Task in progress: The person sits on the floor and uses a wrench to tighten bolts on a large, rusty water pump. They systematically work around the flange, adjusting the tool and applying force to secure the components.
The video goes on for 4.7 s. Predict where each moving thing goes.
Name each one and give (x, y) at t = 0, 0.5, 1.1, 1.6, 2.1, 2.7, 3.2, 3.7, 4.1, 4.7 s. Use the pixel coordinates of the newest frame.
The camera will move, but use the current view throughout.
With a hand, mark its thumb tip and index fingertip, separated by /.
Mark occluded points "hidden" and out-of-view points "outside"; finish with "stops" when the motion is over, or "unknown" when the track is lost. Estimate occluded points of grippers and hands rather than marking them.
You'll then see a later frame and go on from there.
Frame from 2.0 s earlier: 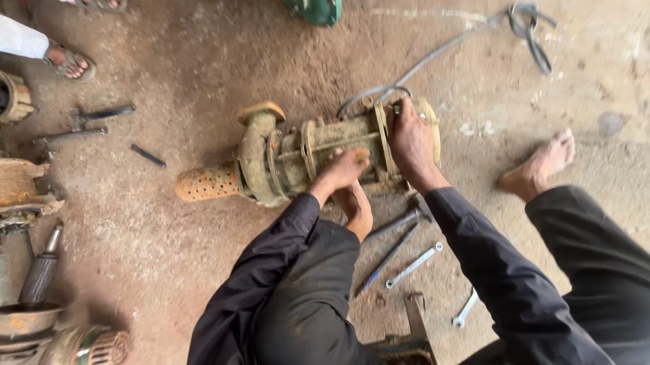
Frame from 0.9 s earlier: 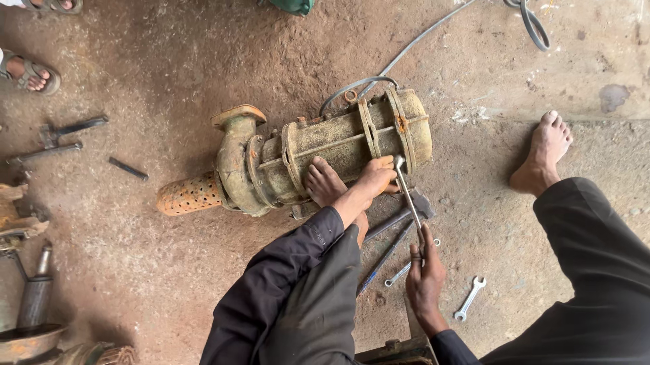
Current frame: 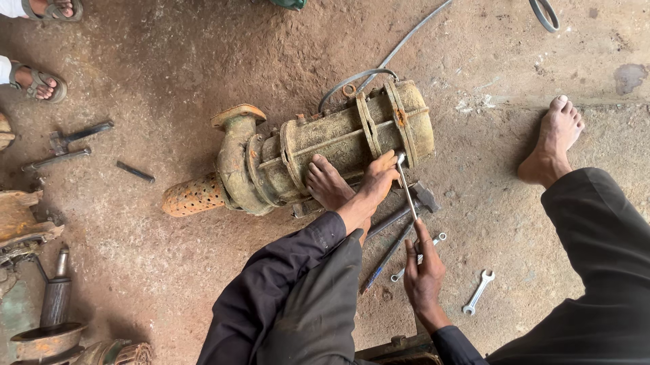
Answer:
long ring wrench: (409, 198) (404, 195) (411, 191) (395, 105) (516, 113) (584, 192) (571, 191) (566, 190) (564, 183) (613, 151)
left hand: (397, 176)/(389, 153) (397, 167)/(389, 144) (396, 156)/(385, 135) (386, 149)/(390, 140) (387, 165)/(380, 157) (400, 164)/(392, 157) (404, 153)/(395, 146) (401, 156)/(393, 150) (398, 157)/(391, 150) (404, 153)/(395, 145)
right hand: (408, 245)/(419, 223) (402, 237)/(415, 213) (413, 219)/(421, 203) (376, 53)/(389, 62) (581, 98)/(551, 89) outside/(622, 206) outside/(621, 191) outside/(619, 188) (642, 164)/(620, 170) (642, 141)/outside

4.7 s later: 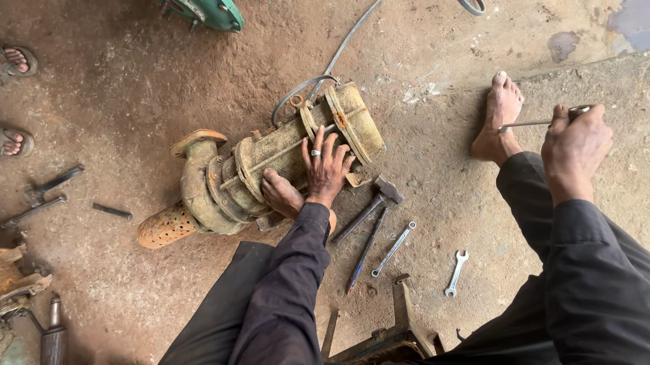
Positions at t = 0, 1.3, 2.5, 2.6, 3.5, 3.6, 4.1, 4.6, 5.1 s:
long ring wrench: (541, 122) (541, 136) (462, 162) stops
right hand: (563, 109)/(582, 119) (554, 121)/(563, 129) (475, 161)/(494, 144) (473, 155)/(490, 152) (476, 162)/(498, 169) (474, 159)/(495, 162) (472, 157)/(492, 156) (472, 155)/(492, 158) (476, 159)/(495, 160)

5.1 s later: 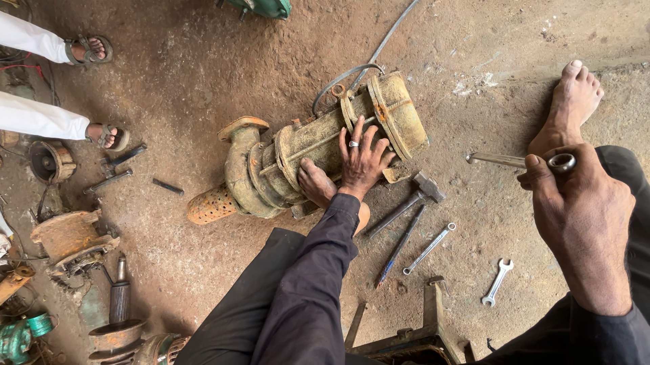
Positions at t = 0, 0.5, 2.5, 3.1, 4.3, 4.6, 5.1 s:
long ring wrench: (517, 161) (517, 162) hidden (504, 139) (518, 152) stops
left hand: (394, 151)/(383, 144) (391, 151)/(383, 146) (393, 139)/(382, 127) (392, 138)/(381, 130) (391, 146)/(380, 138) stops

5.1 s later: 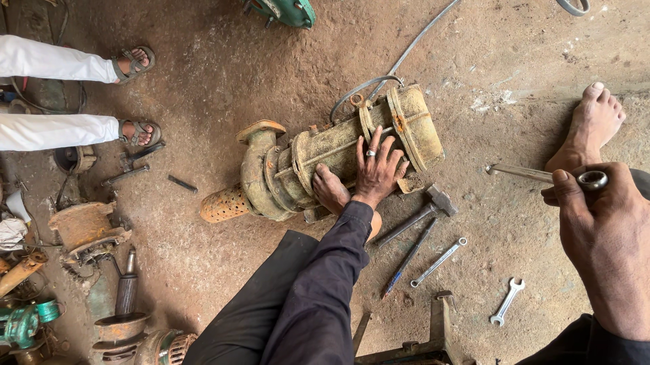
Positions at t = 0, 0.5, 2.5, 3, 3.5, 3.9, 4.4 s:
long ring wrench: (539, 175) (538, 174) hidden hidden (468, 249) (481, 246) (429, 254)
left hand: (409, 160)/(398, 153) (409, 163)/(399, 152) (291, 352)/(291, 356) outside outside outside (223, 307)/(219, 295)

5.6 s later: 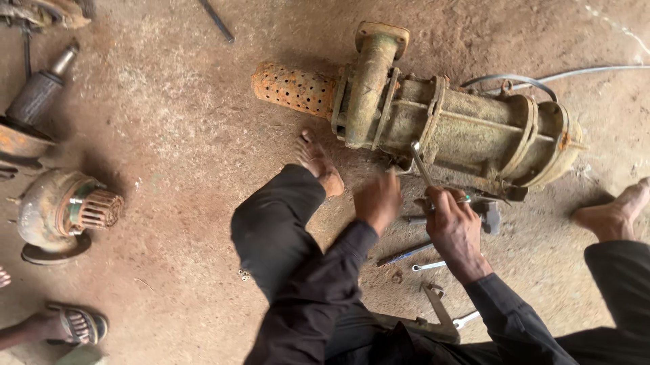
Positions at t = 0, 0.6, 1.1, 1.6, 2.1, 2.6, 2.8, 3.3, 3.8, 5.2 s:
long ring wrench: (424, 174) (508, 189) (488, 195) (401, 171) (404, 173) (436, 116) (418, 125) (341, 192) (539, 323) (409, 210)
metal stool: (418, 324) (397, 333) (387, 291) stops
left hand: (394, 178)/(388, 177) (387, 336)/(376, 330) (387, 181)/(388, 178) (395, 138)/(401, 146) (407, 141)/(411, 144) (401, 139)/(405, 142) (374, 126)/(381, 125) (264, 106)/(277, 105) (440, 134)/(457, 99) (414, 174)/(409, 157)
right hand: (425, 200)/(434, 197) (524, 220)/(537, 207) (501, 219)/(498, 213) (397, 198)/(399, 189) (395, 198)/(401, 185) (457, 84)/(460, 90) (420, 100)/(440, 78) (559, 151)/(574, 139) (394, 301)/(374, 283) (397, 250)/(411, 226)

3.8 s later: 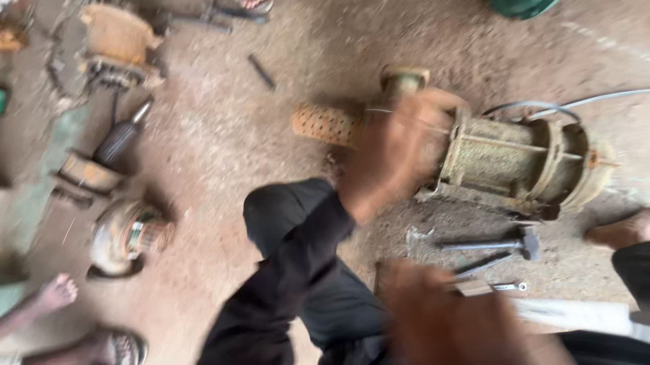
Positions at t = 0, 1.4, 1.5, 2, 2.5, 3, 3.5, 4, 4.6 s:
long ring wrench: (569, 315) (439, 228) (425, 216) (421, 197) (427, 194) (433, 181) (441, 170) (437, 174) (468, 107)
left hand: (449, 135)/(462, 109) (441, 194)/(435, 179) (429, 183)/(424, 176) (426, 171)/(428, 170) (429, 168)/(429, 176) (428, 188)/(428, 174) (398, 165)/(398, 157) (404, 161)/(439, 172) outside/(535, 37)
right hand: (424, 300)/(404, 282) (427, 264)/(441, 242) (410, 251)/(416, 232) (397, 209)/(410, 210) (403, 208)/(420, 209) (410, 200)/(417, 204) (423, 176)/(423, 190) (423, 187)/(422, 201) (519, 45)/(501, 44)

